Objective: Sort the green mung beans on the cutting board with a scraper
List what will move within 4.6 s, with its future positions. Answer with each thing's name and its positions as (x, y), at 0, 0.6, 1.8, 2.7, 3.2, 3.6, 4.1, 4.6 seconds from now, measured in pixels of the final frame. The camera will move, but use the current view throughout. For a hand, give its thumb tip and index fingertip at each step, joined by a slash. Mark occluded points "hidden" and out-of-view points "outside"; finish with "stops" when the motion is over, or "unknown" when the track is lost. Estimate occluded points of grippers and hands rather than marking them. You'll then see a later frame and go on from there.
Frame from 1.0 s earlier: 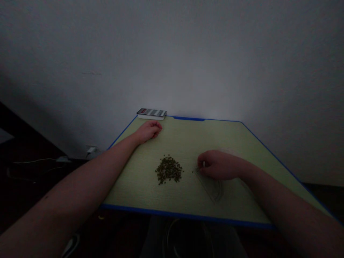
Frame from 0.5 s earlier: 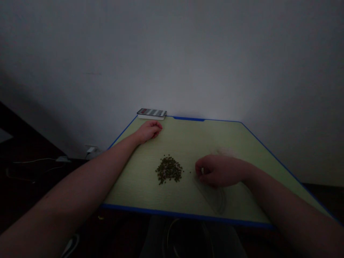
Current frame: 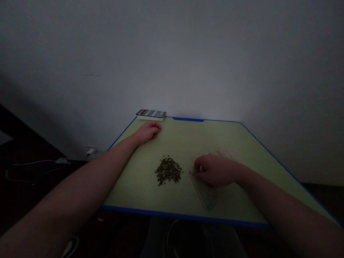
clear plastic protractor scraper: (205, 191) (209, 189) (216, 181) (206, 175) (221, 162) (207, 169) (200, 175) (197, 176)
left hand: (159, 132)/(160, 130) (157, 123)/(154, 112) (158, 135)/(159, 135) stops
right hand: (201, 176)/(198, 176) (206, 174)/(202, 177) (211, 167)/(209, 169) (197, 165)/(193, 167) (213, 152)/(210, 154) (200, 158)/(194, 160) (191, 164)/(185, 166) (190, 166)/(184, 169)

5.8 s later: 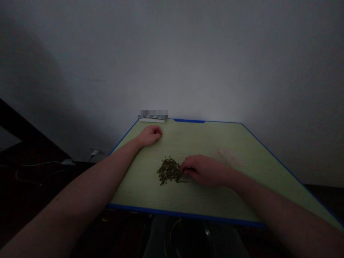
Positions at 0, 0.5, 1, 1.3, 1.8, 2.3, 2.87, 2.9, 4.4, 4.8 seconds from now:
clear plastic protractor scraper: (192, 178) (195, 180) (193, 178) (193, 180) (192, 180) (205, 180) (199, 176) (201, 175) (220, 173) (203, 185)
right hand: (186, 173)/(181, 175) (188, 173)/(184, 177) (188, 175)/(184, 177) (189, 176)/(185, 179) (187, 174)/(186, 178) (197, 169)/(195, 172) (187, 165)/(184, 169) (189, 163)/(185, 166) (211, 161)/(208, 164) (194, 171)/(191, 174)

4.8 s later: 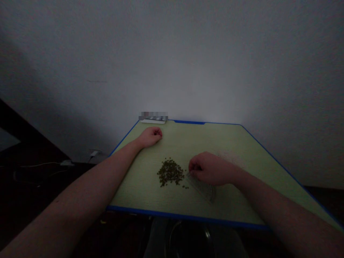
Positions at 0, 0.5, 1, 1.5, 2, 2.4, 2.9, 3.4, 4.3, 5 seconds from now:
clear plastic protractor scraper: (203, 186) (201, 185) (220, 162) (193, 165) (193, 178) (192, 192) (194, 209) (194, 209) (193, 177) (192, 176)
right hand: (195, 172)/(192, 176) (195, 170)/(192, 173) (211, 153)/(208, 154) (188, 161)/(183, 164) (189, 173)/(185, 177) (189, 186)/(187, 190) (193, 202)/(189, 207) (193, 203)/(188, 209) (193, 172)/(185, 172) (194, 170)/(185, 171)

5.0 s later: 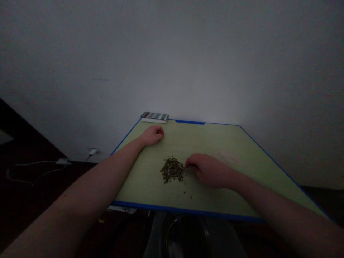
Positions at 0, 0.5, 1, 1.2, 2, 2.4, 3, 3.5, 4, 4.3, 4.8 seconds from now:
clear plastic protractor scraper: (195, 173) (192, 174) (186, 181) (186, 180) (186, 197) (190, 204) (170, 200) (199, 199) (198, 185) (201, 186) (201, 183)
right hand: (197, 168)/(187, 168) (194, 172)/(184, 172) (188, 176)/(179, 178) (188, 177)/(179, 178) (192, 197)/(178, 196) (197, 199)/(184, 202) (179, 201)/(163, 197) (199, 194)/(188, 189) (195, 175)/(192, 175) (199, 174)/(193, 174) (198, 174)/(193, 174)

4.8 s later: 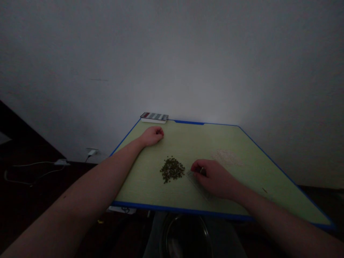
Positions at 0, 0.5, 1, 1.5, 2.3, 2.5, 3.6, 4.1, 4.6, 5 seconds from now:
clear plastic protractor scraper: (200, 183) (201, 177) (201, 174) (218, 166) (198, 174) (200, 173) (198, 174) (198, 174) (195, 172) (193, 174)
right hand: (197, 174)/(192, 174) (199, 169)/(194, 168) (198, 166)/(192, 162) (215, 156)/(209, 154) (198, 168)/(190, 167) (198, 165)/(191, 164) (201, 167)/(193, 167) (198, 166)/(191, 165) (194, 166)/(185, 167) (193, 169)/(184, 170)

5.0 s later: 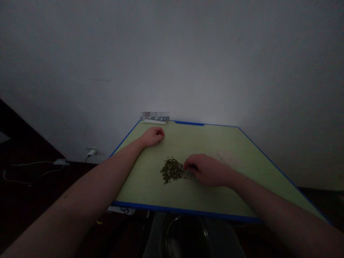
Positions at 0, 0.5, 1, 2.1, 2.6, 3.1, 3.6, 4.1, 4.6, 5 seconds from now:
clear plastic protractor scraper: (193, 174) (194, 176) (197, 175) (203, 173) (198, 171) (214, 163) (198, 171) (203, 167) (211, 159) (196, 168)
right hand: (193, 170)/(185, 170) (194, 171)/(185, 172) (198, 166)/(190, 166) (202, 166)/(194, 165) (197, 164)/(190, 163) (212, 155)/(205, 154) (196, 166)/(188, 166) (201, 160)/(195, 158) (207, 152)/(202, 151) (194, 162)/(186, 162)

